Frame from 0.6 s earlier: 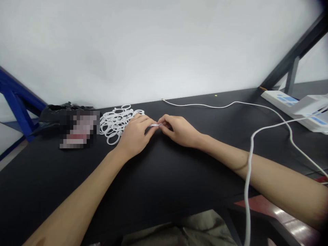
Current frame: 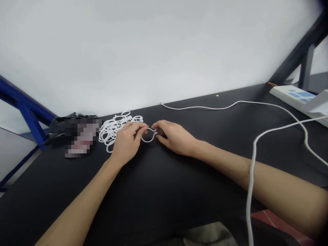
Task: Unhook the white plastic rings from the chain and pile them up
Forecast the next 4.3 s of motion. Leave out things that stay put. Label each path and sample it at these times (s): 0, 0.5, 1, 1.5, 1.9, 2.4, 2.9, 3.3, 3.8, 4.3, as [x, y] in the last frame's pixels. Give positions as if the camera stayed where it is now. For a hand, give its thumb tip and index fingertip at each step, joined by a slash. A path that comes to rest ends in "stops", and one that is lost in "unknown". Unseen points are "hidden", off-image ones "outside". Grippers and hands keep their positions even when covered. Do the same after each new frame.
white plastic ring: [148, 135] [148, 136] [152, 132] [152, 132] [151, 135] [153, 132] [151, 132] [152, 133] [130, 129] [133, 129]
left hand: [145, 128]/[148, 128] [146, 130]/[148, 132] [153, 135]/[153, 135] [152, 137]/[154, 139] [158, 143]/[158, 139] [153, 137]/[154, 138] [153, 137]/[154, 139] [153, 136]/[154, 137] [129, 127]/[129, 123] [129, 127]/[131, 125]
right hand: [157, 136]/[152, 130] [157, 135]/[152, 133] [160, 130]/[157, 129] [160, 130]/[158, 130] [159, 131]/[156, 131] [160, 131]/[158, 131] [158, 130]/[157, 130] [159, 131]/[156, 124] [159, 134]/[156, 126] [159, 136]/[156, 130]

